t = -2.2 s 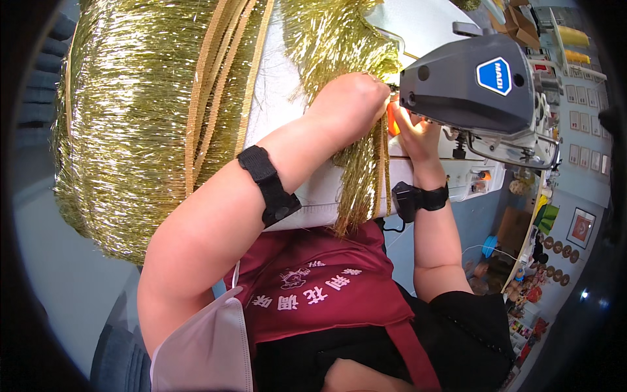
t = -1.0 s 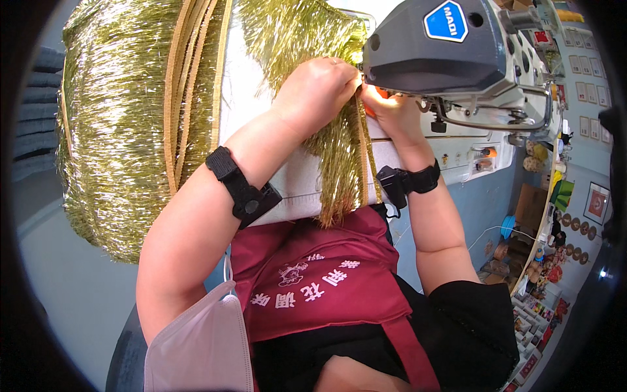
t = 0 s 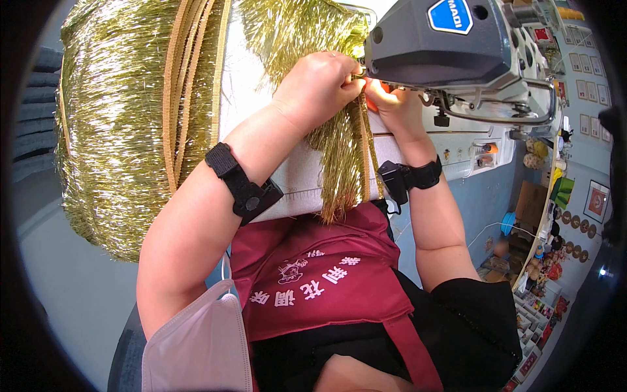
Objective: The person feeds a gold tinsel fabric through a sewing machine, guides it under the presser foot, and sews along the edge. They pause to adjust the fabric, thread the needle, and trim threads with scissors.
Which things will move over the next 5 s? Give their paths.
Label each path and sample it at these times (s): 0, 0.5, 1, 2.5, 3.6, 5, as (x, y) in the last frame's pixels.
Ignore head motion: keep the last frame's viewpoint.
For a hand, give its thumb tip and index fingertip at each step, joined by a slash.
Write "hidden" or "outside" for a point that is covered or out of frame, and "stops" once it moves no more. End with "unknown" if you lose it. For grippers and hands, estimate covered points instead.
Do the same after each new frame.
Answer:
left hand: (353, 83)/(351, 73) (355, 81)/(351, 75) (353, 77)/(350, 73) (360, 77)/(357, 77) (365, 81)/(360, 81) (365, 81)/(359, 79)
right hand: (367, 90)/(365, 85) (369, 90)/(365, 85) (373, 93)/(367, 85) (381, 80)/(394, 71) (389, 81)/(405, 66) (413, 75)/(420, 61)

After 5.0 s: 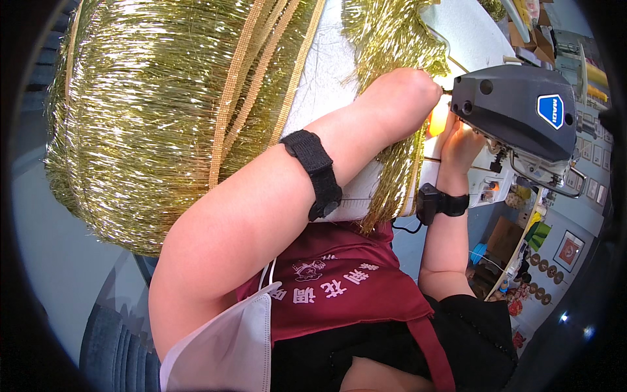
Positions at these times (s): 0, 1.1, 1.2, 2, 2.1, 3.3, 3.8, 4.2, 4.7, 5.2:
gold tinsel fringe strip: (400, 59) (401, 60) (400, 60) (400, 59) (400, 59) (396, 131) (378, 145) (377, 149) (382, 140) (377, 140)
narrow gold ribbon: (416, 184) (416, 184) (416, 184) (416, 184) (416, 184) (416, 184) (416, 184) (420, 176) (419, 172) (403, 154)
left hand: (424, 105)/(418, 101) (425, 102)/(420, 101) (425, 102)/(419, 101) (423, 101)/(417, 99) (423, 101)/(417, 99) (411, 71)/(424, 79) (395, 117)/(406, 69) (387, 120)/(411, 93) (377, 111)/(361, 101) (403, 88)/(415, 61)
right hand: (454, 108)/(466, 98) (456, 108)/(465, 98) (457, 110)/(465, 100) (429, 108)/(443, 96) (426, 107)/(441, 95) (446, 104)/(448, 102) (475, 117)/(470, 113) (417, 110)/(427, 93) (417, 105)/(423, 91) (407, 85)/(410, 79)

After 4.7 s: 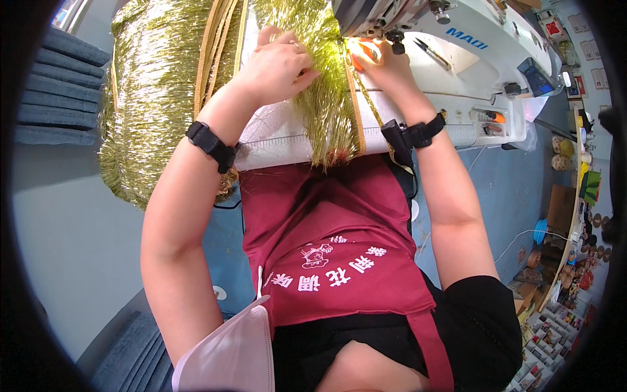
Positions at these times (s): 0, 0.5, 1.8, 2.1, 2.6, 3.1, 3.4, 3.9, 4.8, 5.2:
gold tinsel fringe strip: (328, 93) (329, 98) (328, 100) (325, 101) (315, 113) (309, 107) (310, 100) (314, 102) (317, 102) (318, 107)
narrow gold ribbon: (372, 108) (361, 103) (355, 89) (351, 93) (348, 119) (344, 117) (350, 107) (358, 108) (349, 93) (350, 97)
left hand: (310, 72)/(298, 71) (330, 50)/(325, 27) (335, 57)/(329, 22) (329, 68)/(321, 26) (322, 68)/(330, 37) (320, 56)/(322, 35) (320, 51)/(325, 31) (329, 53)/(323, 31) (335, 57)/(323, 30) (342, 65)/(320, 37)
right hand: (352, 58)/(359, 48) (344, 50)/(354, 47) (360, 109)/(358, 81) (353, 133)/(351, 101) (358, 154)/(354, 136) (365, 152)/(372, 129) (365, 122)/(373, 119) (364, 131)/(373, 127) (346, 141)/(356, 126) (349, 146)/(356, 133)

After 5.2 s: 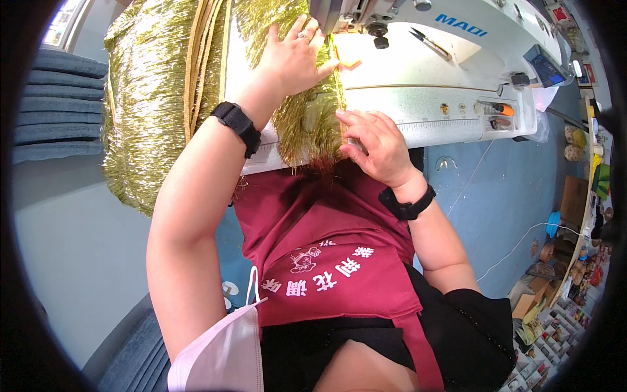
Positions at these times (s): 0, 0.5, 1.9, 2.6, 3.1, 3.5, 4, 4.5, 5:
gold tinsel fringe strip: (310, 108) (308, 103) (304, 106) (295, 99) (302, 93) (304, 96) (304, 94) (305, 108) (291, 83)
narrow gold ribbon: (341, 96) (340, 90) (332, 135) (326, 124) (339, 136) (348, 138) (351, 143) (344, 111) (345, 102)
left hand: (334, 62)/(311, 34) (331, 57)/(306, 32) (352, 210)/(363, 191) (345, 217)/(354, 208) (355, 214)/(358, 205) (365, 218)/(365, 207) (369, 222)/(394, 200) (310, 105)/(310, 60) (248, 75)/(237, 48)
right hand: (343, 147)/(349, 133) (341, 142)/(348, 128) (344, 180)/(348, 166) (292, 150)/(291, 132) (371, 205)/(354, 197) (383, 138)/(392, 123) (354, 140)/(344, 121) (355, 143)/(338, 133) (356, 141)/(339, 133)

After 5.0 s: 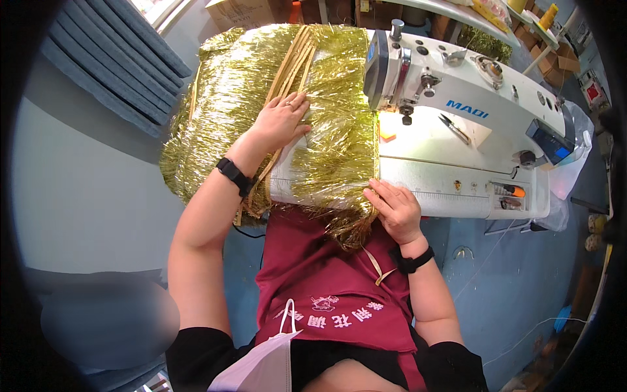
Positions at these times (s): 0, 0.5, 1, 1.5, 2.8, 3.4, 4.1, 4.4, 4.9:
gold tinsel fringe strip: (340, 142) (341, 133) (338, 138) (340, 142) (337, 131) (345, 126) (346, 142) (347, 144) (346, 135)
narrow gold ribbon: (377, 167) (377, 177) (375, 198) (374, 177) (373, 217) (372, 208) (375, 223) (358, 239) (364, 218)
left hand: (309, 127)/(305, 103) (358, 168)/(375, 151) (368, 182)/(383, 168) (365, 191)/(373, 172) (365, 166)/(374, 148) (350, 163)/(367, 145) (344, 204)/(359, 187) (357, 206)/(377, 192) (353, 73)/(345, 58)
right hand: (380, 201)/(367, 190) (378, 203)/(377, 187) (376, 204)/(382, 196) (377, 206)/(375, 199) (382, 184)/(375, 173) (388, 189)/(384, 176) (358, 266)/(368, 264) (347, 289)/(357, 287) (352, 292)/(361, 288)

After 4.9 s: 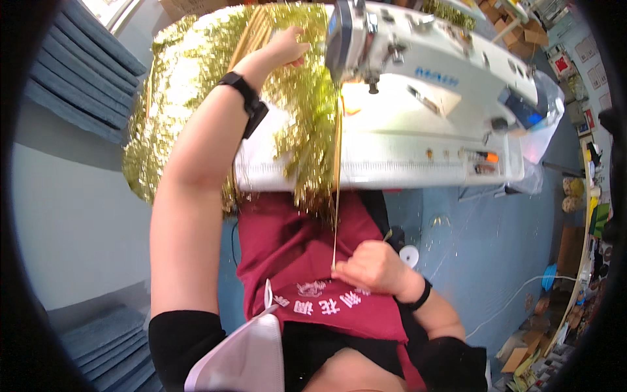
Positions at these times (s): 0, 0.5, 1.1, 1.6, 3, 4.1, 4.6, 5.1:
gold tinsel fringe strip: (309, 113) (310, 93) (312, 96) (312, 96) (311, 122) (314, 123) (316, 136) (312, 131)
narrow gold ribbon: (337, 196) (341, 178) (338, 179) (343, 168) (332, 155) (341, 165) (353, 188) (357, 206)
left hand: (312, 49)/(302, 36) outside (271, 22)/(274, 13) (261, 15)/(260, 14) (321, 209)/(340, 191) (347, 228)/(368, 206) (353, 244)/(377, 222) (303, 181)/(321, 165)
right hand: (336, 274)/(345, 270) (345, 240)/(349, 234) (344, 242)/(349, 236) (351, 238)/(349, 231) (342, 213)/(335, 205) (350, 231)/(350, 214) (350, 260)/(340, 255) (347, 274)/(348, 269)

